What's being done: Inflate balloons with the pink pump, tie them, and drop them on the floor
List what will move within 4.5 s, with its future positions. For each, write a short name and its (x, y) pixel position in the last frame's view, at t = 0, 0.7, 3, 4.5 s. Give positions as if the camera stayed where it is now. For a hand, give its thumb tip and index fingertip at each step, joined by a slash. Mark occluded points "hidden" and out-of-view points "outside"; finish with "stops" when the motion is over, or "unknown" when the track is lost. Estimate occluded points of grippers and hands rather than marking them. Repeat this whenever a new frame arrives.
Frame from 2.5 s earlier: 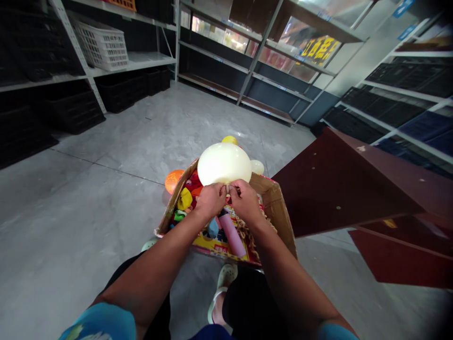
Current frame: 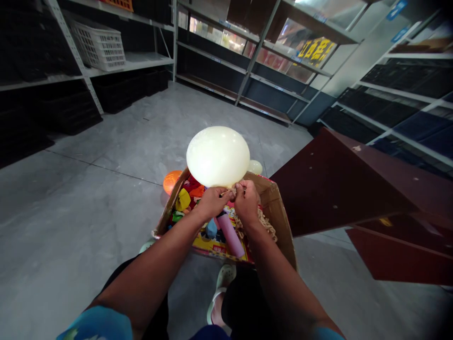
cream inflated balloon: (218, 157) (212, 171) (245, 164) (245, 164)
left hand: (234, 192)/(233, 201) (237, 202)/(235, 212) (216, 181)/(213, 181) (218, 184)/(224, 191)
right hand: (239, 185)/(238, 186) (241, 184)/(242, 188) (226, 187)/(224, 188) (220, 184)/(217, 183)

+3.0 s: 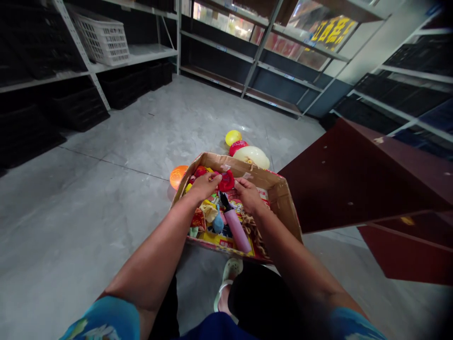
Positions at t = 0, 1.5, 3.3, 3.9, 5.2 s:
red Hello Kitty balloon: (226, 181) (223, 177) (192, 173) stops
pink hand pump: (236, 227) (236, 227) (236, 227) (239, 217) (238, 219)
left hand: (222, 176)/(219, 176) (225, 180)/(231, 187) (211, 168)/(208, 164) (208, 166)/(205, 160) (218, 163)/(215, 167)
right hand: (232, 182)/(231, 184) (227, 179)/(223, 178) unknown

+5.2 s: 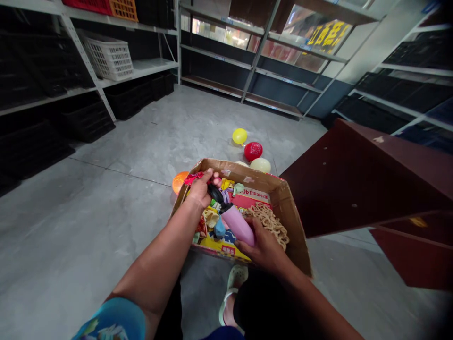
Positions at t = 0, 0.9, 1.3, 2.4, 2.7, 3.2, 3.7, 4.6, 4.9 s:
red Hello Kitty balloon: (193, 178) (175, 171) (181, 156) (189, 159) (184, 155) (207, 156) (197, 154) (162, 151) (179, 146)
pink hand pump: (236, 224) (247, 231) (240, 226) (246, 222) (267, 236) (259, 223) (276, 241) (250, 236) (239, 227)
left hand: (216, 169)/(214, 172) (201, 166)/(203, 163) (206, 174)/(206, 170) (215, 170)/(212, 179) (213, 170)/(210, 177) (229, 172)/(226, 179) (222, 171)/(218, 173) (201, 170)/(195, 172) (210, 172)/(206, 174)
right hand: (238, 242)/(241, 222) (252, 248)/(252, 230) (243, 240)/(246, 231) (248, 237)/(249, 227) (269, 254)/(266, 240) (257, 236)/(259, 228) (278, 256)/(272, 250) (256, 254)/(252, 243) (242, 241)/(242, 233)

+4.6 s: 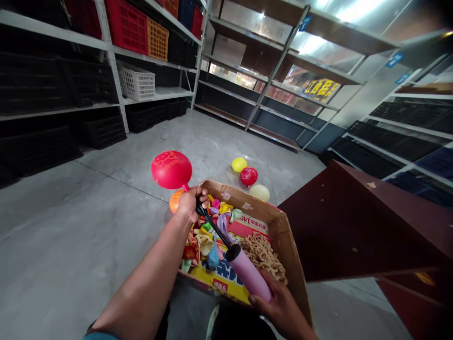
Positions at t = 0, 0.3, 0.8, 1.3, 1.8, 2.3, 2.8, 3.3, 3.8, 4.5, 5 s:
red Hello Kitty balloon: (171, 170) (187, 167) (185, 168) (199, 169) (179, 166) (195, 167) (184, 165) (176, 162) (186, 163) (164, 163) (185, 161)
pink hand pump: (248, 272) (237, 259) (251, 271) (234, 248) (251, 264) (234, 248) (242, 258) (244, 257) (235, 250) (245, 262) (231, 246)
left hand: (204, 193)/(199, 194) (213, 196)/(208, 197) (213, 196)/(207, 198) (220, 200)/(214, 201) (209, 193)/(203, 193) (217, 198)/(211, 200) (215, 195)/(207, 197) (210, 193)/(203, 194) (215, 196)/(209, 198) (206, 191)/(201, 193) (212, 195)/(207, 197)
right hand: (251, 294)/(248, 280) (237, 276)/(237, 267) (252, 290)/(247, 279) (233, 265)/(233, 259) (254, 282)/(249, 270) (236, 267)/(234, 258) (244, 276)/(240, 260) (247, 282)/(245, 263) (235, 270)/(235, 256) (248, 283)/(245, 268) (232, 269)/(231, 255)

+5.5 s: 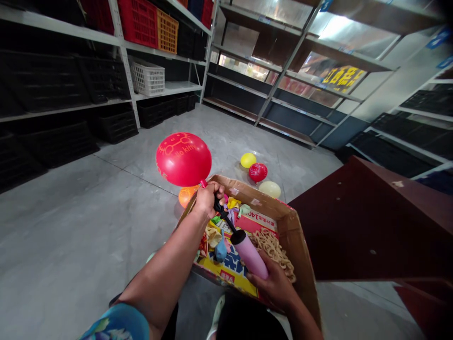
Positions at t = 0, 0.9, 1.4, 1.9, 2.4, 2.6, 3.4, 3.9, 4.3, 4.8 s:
red Hello Kitty balloon: (183, 160) (183, 167) (190, 155) (184, 167) (189, 160) (172, 166) (162, 160) (201, 146) (183, 146) (197, 153)
pink hand pump: (249, 253) (249, 254) (245, 247) (244, 246) (256, 256) (257, 260) (257, 260) (241, 239) (257, 260) (242, 238)
left hand: (221, 188)/(215, 190) (222, 188)/(216, 191) (219, 187)/(214, 190) (221, 190)/(216, 192) (219, 189)/(214, 190) (218, 188)/(212, 190) (213, 184)/(207, 187) (229, 193)/(225, 193) (225, 187)/(221, 188) (231, 193)/(227, 194)
right hand: (249, 274)/(248, 258) (249, 273)/(247, 257) (247, 268)/(248, 259) (244, 265)/(244, 255) (259, 277)/(257, 267) (259, 280)/(258, 270) (261, 279)/(258, 269) (242, 258)/(241, 245) (260, 278)/(254, 262) (243, 257)/(241, 242)

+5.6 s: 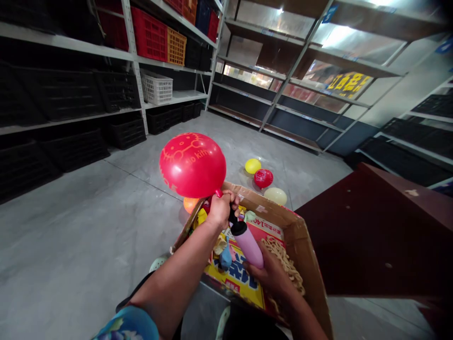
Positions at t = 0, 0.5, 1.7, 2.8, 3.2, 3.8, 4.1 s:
red Hello Kitty balloon: (193, 165) (172, 162) (185, 170) (194, 166) (187, 165) (201, 164) (186, 165)
pink hand pump: (247, 244) (263, 269) (250, 248) (253, 257) (248, 250) (242, 234) (251, 265)
left hand: (236, 200)/(233, 200) (227, 194)/(223, 196) (235, 201)/(232, 202) (228, 196)/(225, 197) (230, 198)/(227, 199) (230, 196)/(225, 199) (228, 201)/(226, 201)
right hand: (247, 264)/(247, 249) (266, 288)/(261, 275) (252, 268)/(251, 256) (256, 277)/(252, 264) (249, 270)/(249, 254) (237, 233)/(235, 228) (245, 232)/(244, 236)

